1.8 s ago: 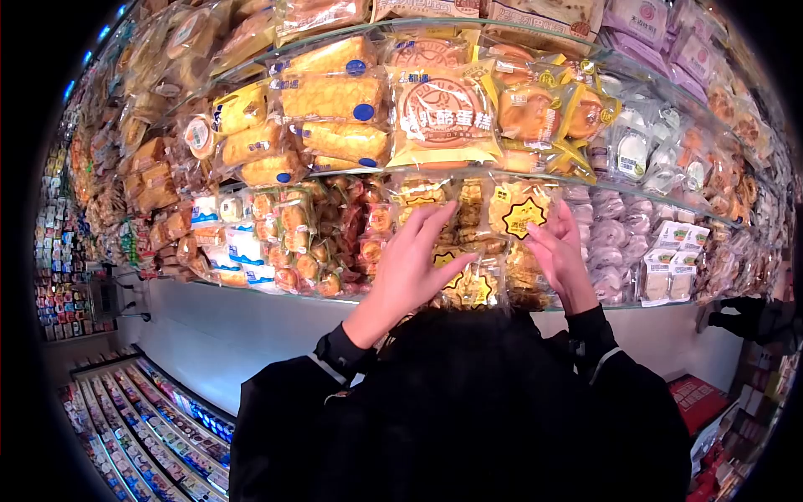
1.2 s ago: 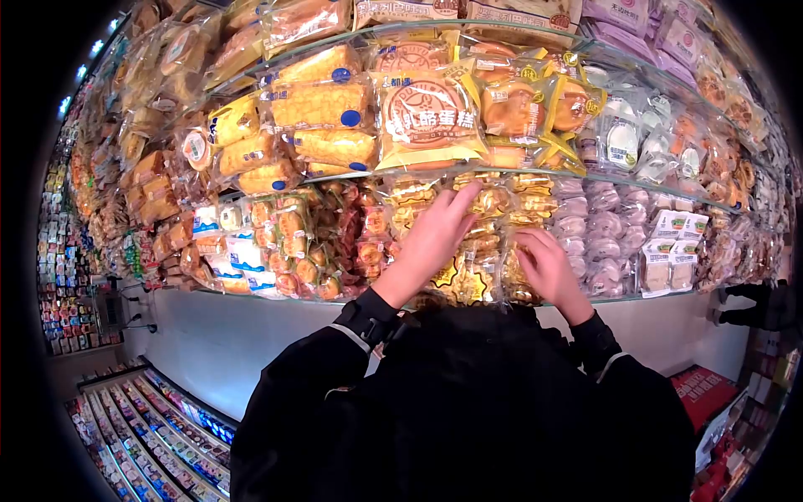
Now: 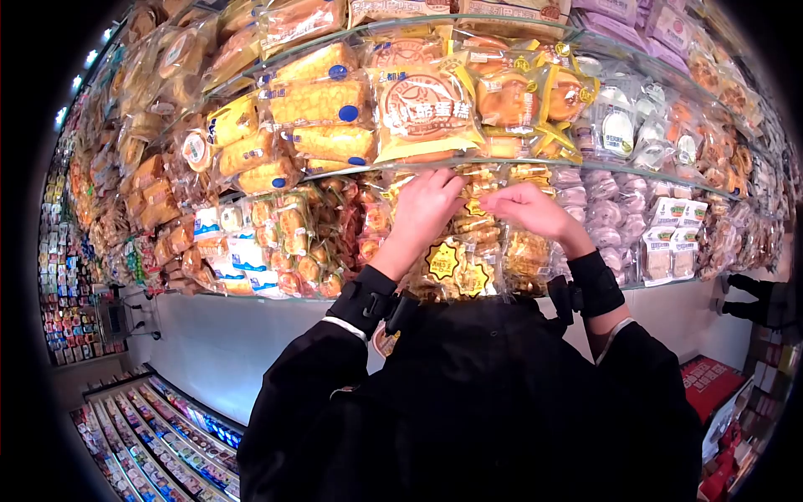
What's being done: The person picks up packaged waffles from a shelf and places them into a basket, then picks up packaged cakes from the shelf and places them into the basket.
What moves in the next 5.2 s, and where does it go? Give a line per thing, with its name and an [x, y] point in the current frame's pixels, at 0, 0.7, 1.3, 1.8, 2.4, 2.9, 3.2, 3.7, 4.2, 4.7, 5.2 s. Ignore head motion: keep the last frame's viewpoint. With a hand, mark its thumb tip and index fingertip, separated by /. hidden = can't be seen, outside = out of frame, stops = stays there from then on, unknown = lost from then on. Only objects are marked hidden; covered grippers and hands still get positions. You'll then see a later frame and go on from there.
packaged waffle with yellow star label: [474, 205] hidden hidden hidden [498, 203] [498, 203] hidden hidden hidden hidden hidden
packaged waffle with yellow star label: [526, 251] [526, 251] [526, 251] [544, 244] [557, 254] [555, 267] [545, 213] [534, 218] stops
left hand: [462, 199]/[462, 182] [481, 205]/[488, 186] [526, 197]/[535, 185] [524, 203]/[546, 188] [560, 242]/[552, 221] [569, 269]/[556, 240] [552, 220]/[551, 190] [534, 210]/[537, 200] [530, 211]/[540, 198] [521, 199]/[528, 196] [531, 205]/[547, 183]
right hand: [491, 201]/[481, 202] [545, 199]/[539, 199] [544, 201]/[537, 197] [557, 262]/[558, 214] [596, 266]/[603, 213] [569, 288]/[564, 251] [567, 246]/[565, 239] [530, 230]/[524, 227] [557, 223]/[540, 211] [547, 218]/[530, 214] [539, 222]/[536, 226]

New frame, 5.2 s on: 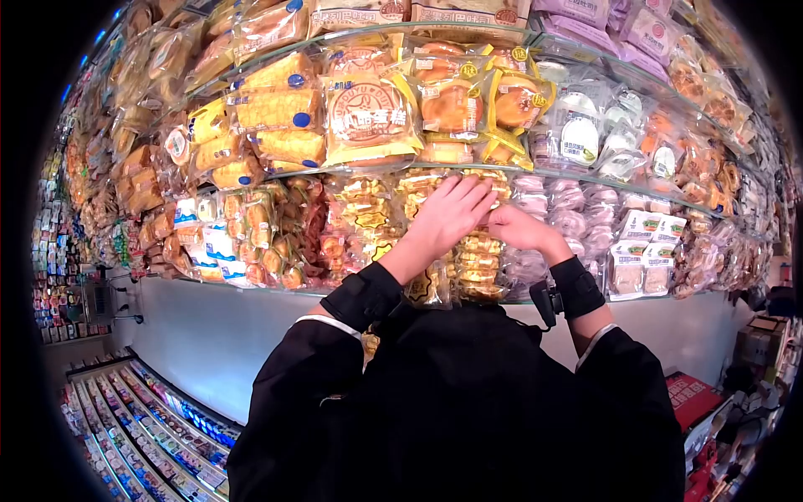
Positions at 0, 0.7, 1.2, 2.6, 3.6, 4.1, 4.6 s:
left hand: [475, 210]/[493, 189] [469, 208]/[481, 186] [430, 208]/[437, 178] [349, 238]/[327, 216] [350, 225]/[310, 183] [349, 202]/[338, 177] [348, 206]/[325, 181]
right hand: [490, 229]/[488, 232] [486, 232]/[475, 226] [461, 211]/[475, 174] [377, 236]/[377, 212] [368, 252]/[372, 248] [368, 248]/[366, 240] [428, 278]/[430, 239]

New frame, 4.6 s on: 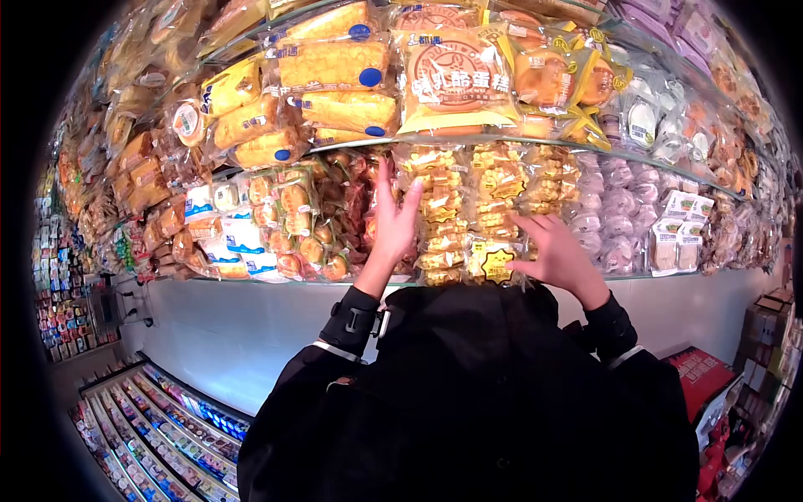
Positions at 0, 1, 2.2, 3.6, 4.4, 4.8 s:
packaged waffle with yellow star label: [496, 262] [501, 213] hidden hidden hidden hidden
packaged waffle with yellow star label: hidden hidden hidden [424, 320] [416, 332] [408, 337]
packaged waffle with yellow star label: hidden hidden hidden [427, 339] [429, 349] [416, 357]
left hand: [416, 182]/[382, 154] [432, 208]/[385, 172] [380, 320]/[362, 309] [421, 343]/[404, 340] [418, 351]/[414, 346] [412, 352]/[406, 346]
right hand: [513, 260]/[514, 218] [520, 215]/[534, 212] [563, 327]/[560, 319] [419, 336]/[426, 314] [419, 339]/[423, 326] [416, 349]/[417, 333]

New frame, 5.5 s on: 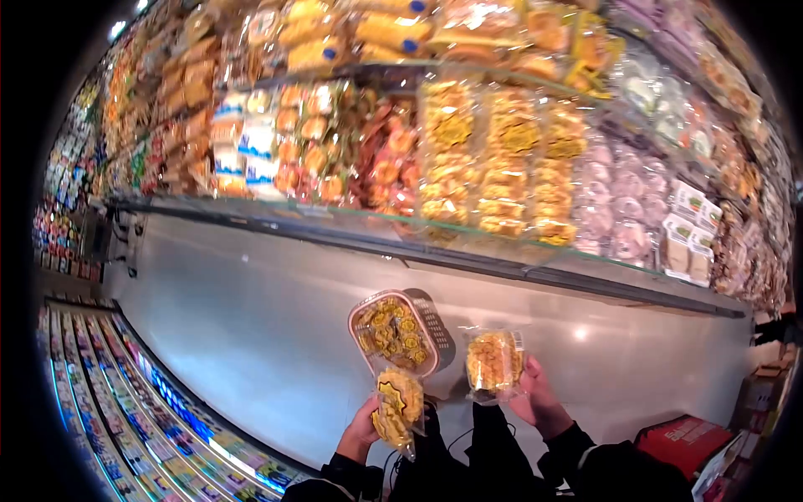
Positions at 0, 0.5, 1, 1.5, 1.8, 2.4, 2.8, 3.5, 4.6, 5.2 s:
packaged waffle with yellow star label: [493, 361] [622, 347] [597, 213] [610, 158] [579, 150] [572, 150] [567, 151] [558, 156] hidden hidden
packaged waffle with yellow star label: [399, 393] [537, 366] [591, 243] [601, 176] [594, 153] [561, 148] [480, 129] [443, 159] [453, 125] [450, 128]
packaged waffle with yellow star label: [394, 424] [511, 427] [557, 296] [565, 212] [577, 194] [549, 184] [473, 166] [416, 196] [426, 169] [394, 182]
left hand: [375, 391]/[406, 382] [544, 349]/[589, 328] [563, 233]/[577, 234] [591, 168]/[587, 173] [588, 158]/[585, 162] [552, 154]/[546, 154] [460, 135]/[463, 133] [426, 161]/[428, 162] [435, 138]/[417, 134] [401, 150]/[395, 150]
right hand: [509, 367]/[499, 344] [611, 407]/[634, 370] [610, 235]/[619, 209] [617, 174]/[613, 146] [584, 162]/[598, 149] [589, 159]/[587, 165] [572, 145]/[564, 151] [559, 145]/[550, 155] [484, 129]/[509, 133] [450, 136]/[448, 142]

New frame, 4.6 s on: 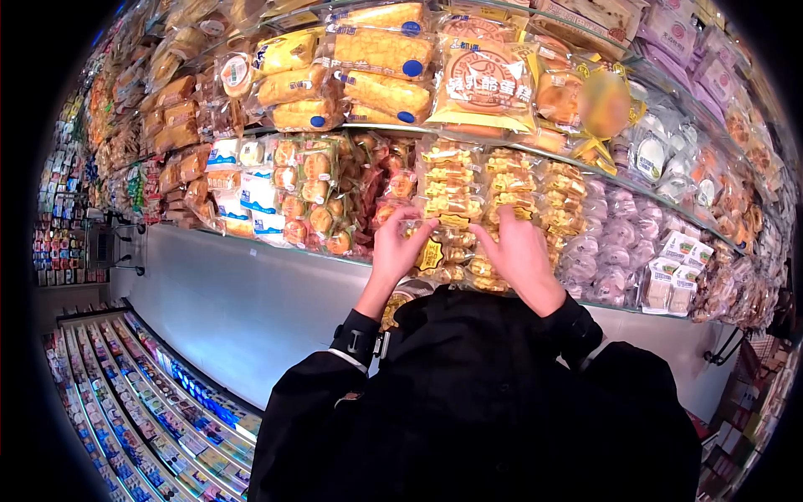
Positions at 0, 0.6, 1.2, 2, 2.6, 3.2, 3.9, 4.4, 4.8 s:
packaged waffle with yellow star label: [427, 255] [398, 267] [491, 275] [510, 231] [510, 230] hidden hidden hidden hidden
left hand: [434, 222]/[417, 211] [403, 232]/[397, 226] [476, 249]/[478, 238] [506, 220]/[517, 201] [496, 221]/[511, 200] [392, 394]/[388, 388] [390, 418]/[385, 414] [369, 335]/[379, 332] [390, 345]/[387, 345]
right hand: [480, 224]/[504, 223] [448, 232]/[446, 229] [513, 284]/[511, 266] [504, 248]/[510, 247] [506, 235]/[510, 236] [504, 373]/[495, 365] [427, 374]/[427, 365] [387, 306]/[396, 301] [396, 314]/[400, 309]

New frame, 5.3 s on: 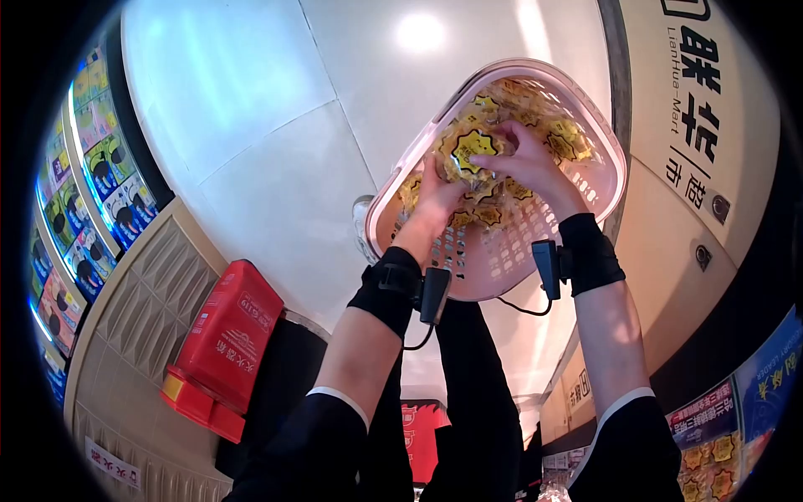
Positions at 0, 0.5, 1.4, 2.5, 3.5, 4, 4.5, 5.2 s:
packaged waffle with yellow star label: [474, 148] [514, 270] hidden outside hidden hidden hidden hidden
bunch of packaged waffles with star labels: [457, 167] [482, 246] hidden hidden hidden hidden hidden hidden
left hand: [470, 180]/[445, 149] [487, 308]/[478, 229] unknown
right hand: [475, 154]/[491, 131] [509, 305]/[552, 195] unknown

